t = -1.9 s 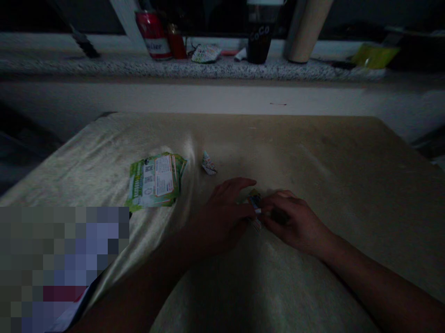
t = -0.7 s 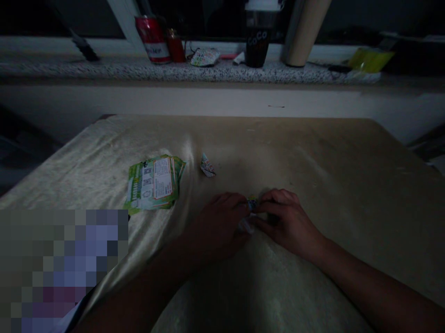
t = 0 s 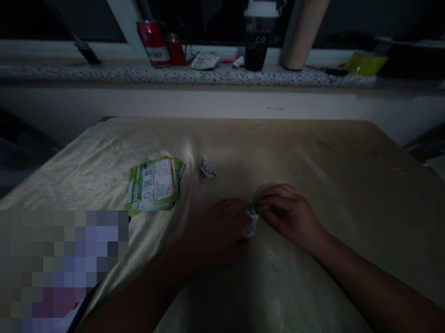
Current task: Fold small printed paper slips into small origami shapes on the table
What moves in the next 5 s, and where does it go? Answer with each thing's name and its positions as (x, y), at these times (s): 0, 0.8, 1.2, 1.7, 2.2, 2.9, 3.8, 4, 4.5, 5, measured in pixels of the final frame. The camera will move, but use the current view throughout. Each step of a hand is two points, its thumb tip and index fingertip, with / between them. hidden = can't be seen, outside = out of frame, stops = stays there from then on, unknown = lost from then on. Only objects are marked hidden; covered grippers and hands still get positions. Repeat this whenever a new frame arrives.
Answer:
folded printed paper slip: (252, 220) (250, 217) (254, 218) (255, 216) (256, 216) (258, 214) stops
left hand: (246, 241)/(255, 226) (238, 227)/(247, 230) (245, 225)/(255, 230) (249, 214)/(248, 213) (247, 211)/(247, 211) (246, 210)/(246, 210) (246, 210)/(245, 211) (246, 210)/(246, 209) stops
right hand: (260, 208)/(257, 207) (255, 226)/(248, 216) (260, 225)/(254, 217) (261, 227)/(254, 218) (259, 225)/(254, 216) (260, 227)/(254, 202) (265, 206)/(263, 192) (264, 207)/(262, 192) stops

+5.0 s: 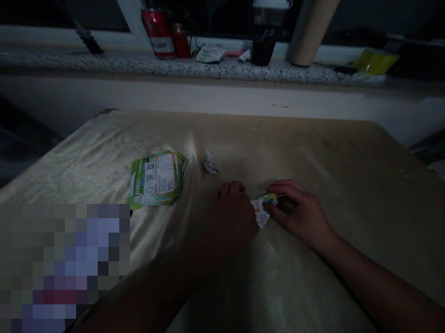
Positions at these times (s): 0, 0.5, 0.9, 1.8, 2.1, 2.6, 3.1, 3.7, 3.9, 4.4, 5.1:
left hand: (250, 208)/(248, 205) (251, 207)/(247, 205) (251, 207)/(247, 204) (250, 208)/(248, 207) (249, 207)/(247, 206) (250, 207)/(247, 207) (250, 207)/(248, 206) (249, 207)/(247, 208) (250, 207)/(247, 209) (256, 220)/(247, 210) (257, 219)/(247, 208)
right hand: (269, 205)/(265, 194) (259, 223)/(256, 212) (261, 225)/(256, 210) (263, 223)/(255, 211) (261, 214)/(256, 213) (263, 222)/(254, 212) (266, 225)/(255, 212) (262, 224)/(254, 214) (262, 225)/(255, 212) (265, 223)/(253, 213) (266, 224)/(253, 213)

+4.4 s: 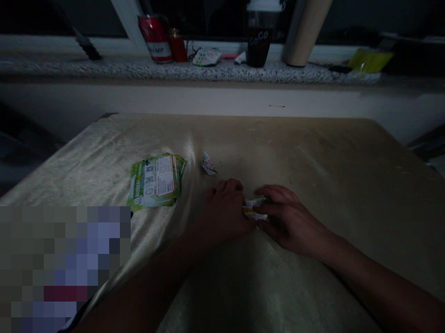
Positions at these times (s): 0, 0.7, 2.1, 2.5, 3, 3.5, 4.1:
left hand: (255, 219)/(246, 209) (255, 218)/(246, 207) (237, 208)/(239, 208) (238, 208)/(239, 208) (234, 208)/(237, 206) (244, 208)/(246, 203) (262, 232)/(256, 214)
right hand: (263, 222)/(251, 213) (265, 223)/(251, 212) (260, 224)/(252, 212) (261, 225)/(253, 202) (261, 225)/(252, 209) (261, 224)/(252, 210) (264, 217)/(256, 206)

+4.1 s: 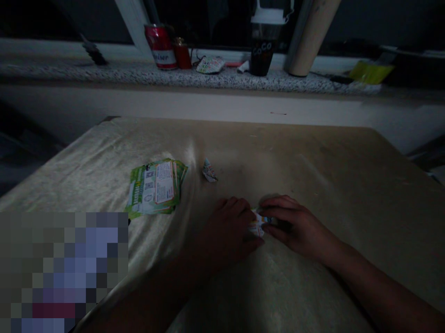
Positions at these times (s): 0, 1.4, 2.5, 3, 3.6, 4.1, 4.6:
folded printed paper slip: (259, 223) (272, 226) (268, 229) (266, 216) (270, 230) (266, 248) (256, 229)
left hand: (263, 244)/(257, 224) (264, 233)/(273, 232) (262, 221)/(265, 226) (252, 212)/(252, 220) (268, 226)/(266, 219) (264, 229)/(259, 219) (251, 211)/(257, 215)
right hand: (266, 228)/(257, 216) (275, 221)/(280, 231) (273, 222)/(271, 220) (283, 222)/(280, 221) (274, 219)/(272, 222) (276, 227)/(264, 223) (273, 227)/(270, 229)

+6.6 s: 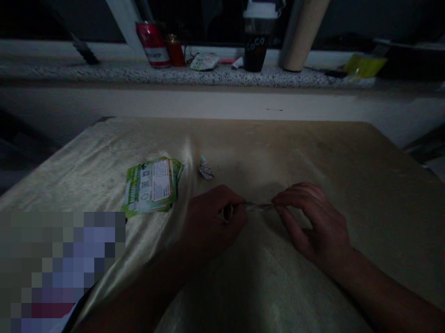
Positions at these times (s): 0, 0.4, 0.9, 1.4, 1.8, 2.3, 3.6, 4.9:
folded printed paper slip: (258, 206) (260, 221) (257, 218) stops
left hand: (238, 204)/(242, 208) (243, 220)/(243, 200) (247, 234)/(253, 217) (248, 233)/(253, 220) (246, 223)/(250, 224) (247, 219)/(243, 220) (247, 216)/(240, 220) (231, 220)/(229, 219)
right hand: (280, 211)/(276, 208) (268, 208)/(266, 210) (264, 233)/(257, 219) (264, 231)/(256, 221) (266, 233)/(257, 221) (263, 220)/(260, 221) (258, 218)/(264, 217) (276, 217)/(282, 218)

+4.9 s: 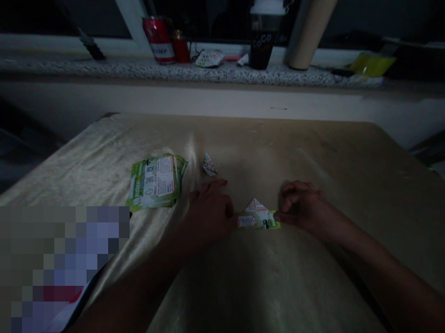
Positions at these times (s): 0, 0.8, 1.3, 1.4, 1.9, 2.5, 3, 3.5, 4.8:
left hand: (234, 217)/(232, 215) (238, 218)/(241, 215) (239, 219)/(241, 216) (238, 219)/(241, 216) (239, 219)/(241, 217) (237, 219)/(239, 217) (255, 216)/(244, 214) (241, 218)/(233, 216) (239, 220)/(244, 212)
right hand: (278, 215)/(284, 216) (245, 216)/(255, 219) (255, 216)/(262, 217) (257, 216)/(264, 217) (259, 215)/(267, 217) (270, 215)/(279, 215) (278, 212)/(286, 214) (278, 213)/(286, 215) (259, 218)/(254, 199)

